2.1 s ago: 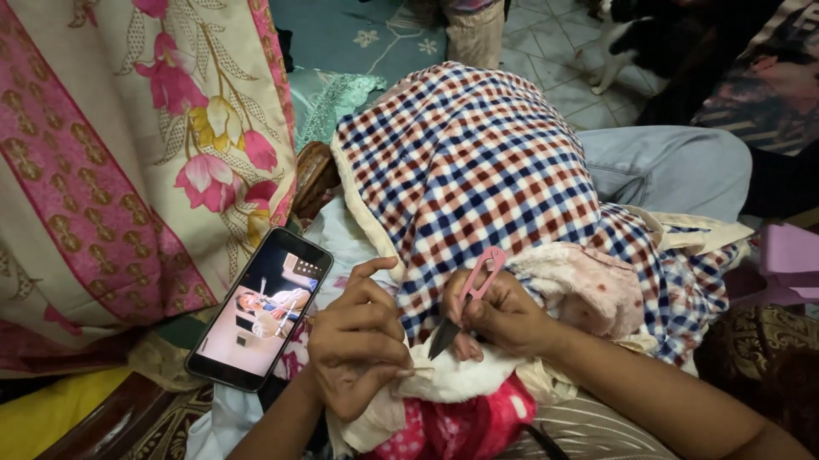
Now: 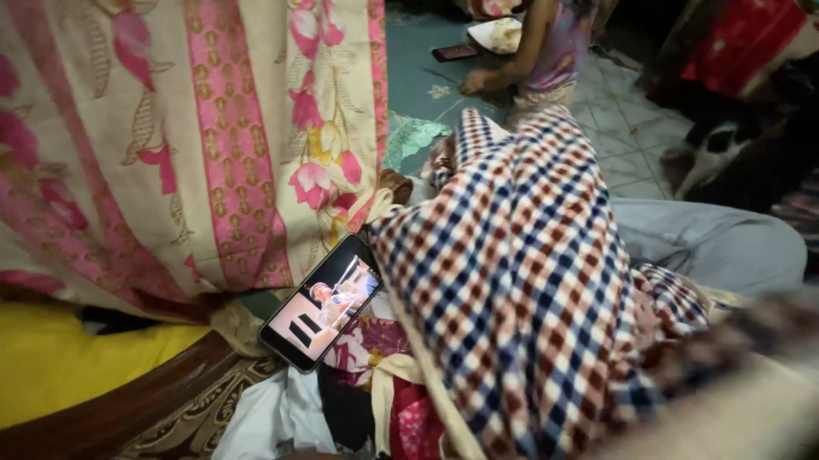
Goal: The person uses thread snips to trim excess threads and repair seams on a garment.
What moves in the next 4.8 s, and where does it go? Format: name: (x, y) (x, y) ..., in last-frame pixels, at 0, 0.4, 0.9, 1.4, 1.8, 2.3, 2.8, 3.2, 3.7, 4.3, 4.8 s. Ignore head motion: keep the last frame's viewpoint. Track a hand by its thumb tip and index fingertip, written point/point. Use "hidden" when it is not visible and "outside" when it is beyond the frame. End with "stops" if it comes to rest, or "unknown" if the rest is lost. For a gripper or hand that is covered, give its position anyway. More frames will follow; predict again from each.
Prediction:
pink thread snips: hidden (581, 217) (639, 240) (516, 233) (521, 244) (511, 273) (508, 279) (513, 269) (508, 278) stops
blue, brown and white checkered fleece garment with cream trim: (518, 287) (489, 267) (474, 256) (490, 221) (495, 211) stops
left hand: (508, 419)/(535, 403) (419, 399)/(399, 340) (451, 413)/(457, 396) (465, 330)/(459, 294) (438, 333)/(447, 317) (439, 337)/(447, 326) (439, 337)/(446, 328) (436, 338)/(442, 335) (438, 342)/(441, 338) (437, 342)/(438, 343) (438, 347)/(439, 346)
right hand: (767, 234)/(767, 217) (553, 216)/(553, 213) (609, 238)/(595, 221) (562, 212)/(498, 231) (548, 237)/(500, 259) (505, 293)/(486, 292) (492, 304)/(485, 305) (506, 291)/(487, 294) (492, 303)/(481, 303) (493, 298)/(478, 303) (489, 309)/(474, 302)

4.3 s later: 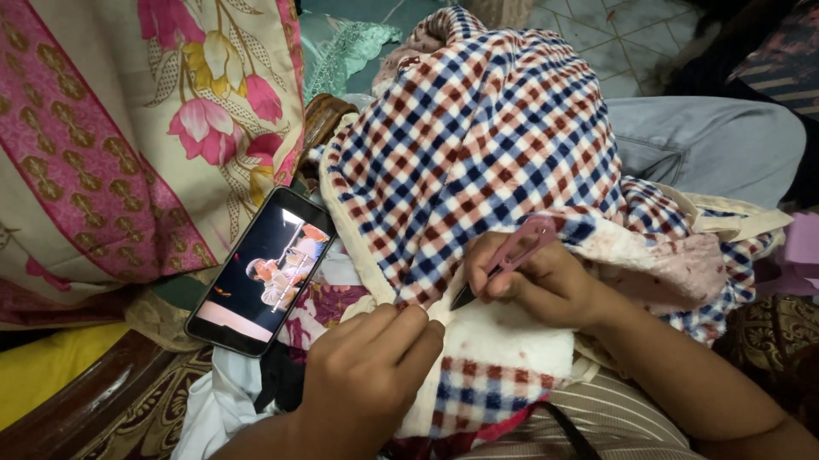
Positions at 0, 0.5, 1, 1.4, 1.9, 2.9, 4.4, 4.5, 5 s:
pink thread snips: (504, 261) (503, 267) (507, 263) (502, 272) (507, 268) (505, 269) (494, 289) stops
left hand: (430, 331)/(431, 332) (432, 336)/(432, 335) (433, 352)/(431, 354) (434, 351)/(434, 355) (431, 356)/(434, 359) (429, 361)/(431, 362) (416, 363)/(416, 369) (412, 358)/(412, 371) (411, 355)/(410, 371)
right hand: (491, 284)/(475, 289) (487, 296)/(471, 288) (499, 285)/(485, 299) (493, 299)/(482, 305) (495, 288)/(482, 296) (494, 297)/(484, 302) (477, 321)/(474, 323) (487, 312)/(481, 317) (491, 322)/(475, 311)

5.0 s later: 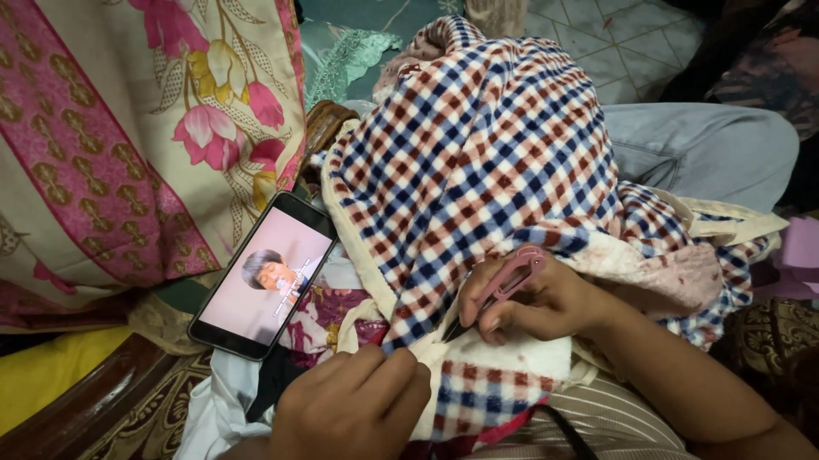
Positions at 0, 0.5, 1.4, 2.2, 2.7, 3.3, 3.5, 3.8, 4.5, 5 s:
pink thread snips: (495, 291) (504, 272) (489, 229) (524, 232) (523, 240) (511, 258) (512, 260) (518, 251) (516, 258) (510, 269)
left hand: (409, 359)/(409, 374) (409, 363)/(418, 346) (454, 335)/(461, 311) (457, 304)/(460, 289) (459, 319)/(457, 323) (459, 322)/(453, 332) (458, 326)/(455, 332) (452, 339)/(456, 335) (446, 344)/(454, 342) (439, 351)/(453, 343)
right hand: (489, 325)/(474, 314) (508, 293)/(482, 286) (495, 238)/(460, 212) (522, 245)/(489, 236) (515, 265)/(501, 263) (500, 294)/(494, 290) (498, 294)/(491, 290) (505, 287)/(499, 280) (504, 295)/(496, 287) (499, 307)/(494, 298)

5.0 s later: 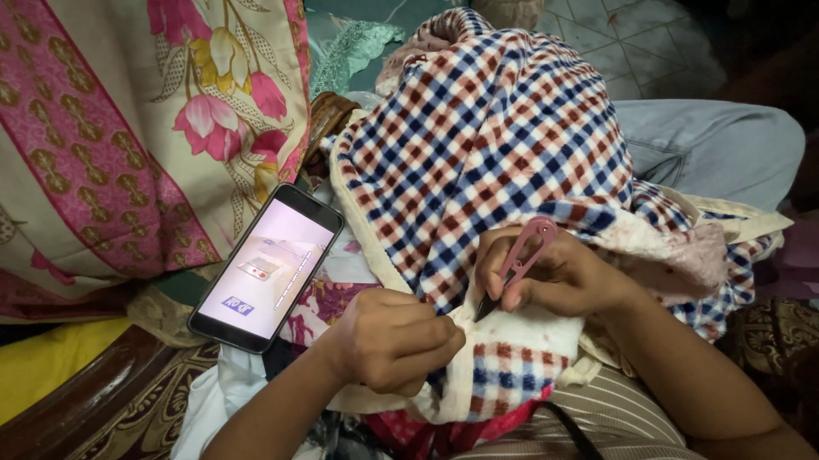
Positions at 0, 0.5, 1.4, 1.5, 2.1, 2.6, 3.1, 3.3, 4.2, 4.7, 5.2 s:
pink thread snips: (516, 267) (518, 267) (516, 271) (515, 271) (513, 272) (551, 235) (542, 224) (552, 216) (512, 248) (513, 268) (521, 263)
left hand: (443, 348)/(457, 341) (439, 354)/(455, 344) (434, 359)/(451, 351) (431, 359)/(448, 350) (426, 359)/(445, 354) (452, 350)/(451, 348) (473, 298)/(467, 298) (479, 303)/(471, 307) (465, 330)/(455, 338) (466, 333)/(453, 343) (467, 343)/(451, 361)
right hand: (505, 305)/(499, 296) (506, 310)/(499, 290) (503, 313)/(498, 296) (504, 313)/(498, 296) (501, 316)/(494, 296) (543, 253)/(533, 244) (578, 221)/(524, 222) (572, 224)/(524, 216) (507, 274)/(489, 260) (503, 306)/(493, 292) (512, 297)/(504, 285)

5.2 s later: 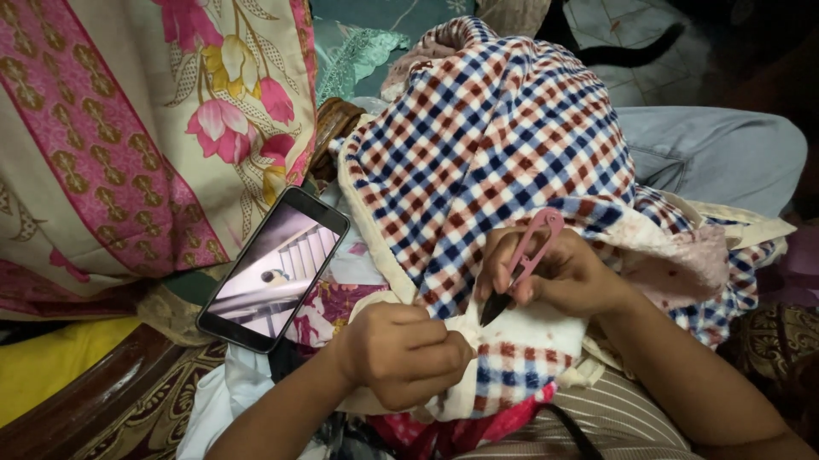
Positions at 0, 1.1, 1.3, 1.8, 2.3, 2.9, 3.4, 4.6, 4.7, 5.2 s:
pink thread snips: (522, 264) (522, 278) (521, 281) (522, 276) (530, 273) (524, 284) (522, 283) (522, 283) (521, 286) (519, 290)
left hand: (469, 343)/(452, 361) (472, 353)/(450, 378) (472, 353)/(448, 378) (470, 351)/(440, 383) (471, 362)/(450, 385) (471, 368)/(452, 384) (470, 369)/(451, 385) (472, 374)/(451, 388) (472, 372)/(453, 387) (470, 380)/(450, 393)
right hand: (513, 298)/(505, 286) (518, 317)/(506, 300) (511, 323)/(504, 306) (514, 315)/(505, 297) (526, 309)/(515, 300) (515, 329)/(512, 311) (520, 330)/(507, 309) (523, 324)/(506, 306) (521, 329)/(506, 309) (512, 337)/(507, 317)

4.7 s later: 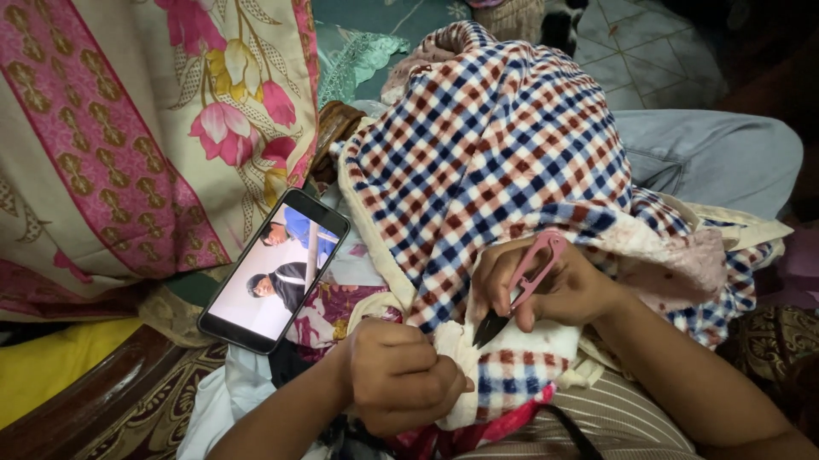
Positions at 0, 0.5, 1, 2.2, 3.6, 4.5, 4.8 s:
pink thread snips: (520, 287) (518, 292) (586, 291) hidden (614, 392) (612, 366) (703, 366)
blue, brown and white checkered fleece garment with cream trim: (505, 202) (508, 203) (508, 207) (511, 213) (510, 213) (514, 216) (509, 220)
left hand: (472, 374)/(452, 388) (470, 382)/(449, 395) (479, 397)/(463, 404) (495, 340)/(497, 343) (456, 325)/(462, 296) (483, 338)/(497, 318) (487, 340)/(475, 320)
right hand: (520, 331)/(505, 311) (511, 339)/(506, 318) (535, 283)/(510, 263) (571, 432)/(555, 387) (555, 383)/(522, 291) (602, 336)/(575, 301) (627, 366)/(583, 353)

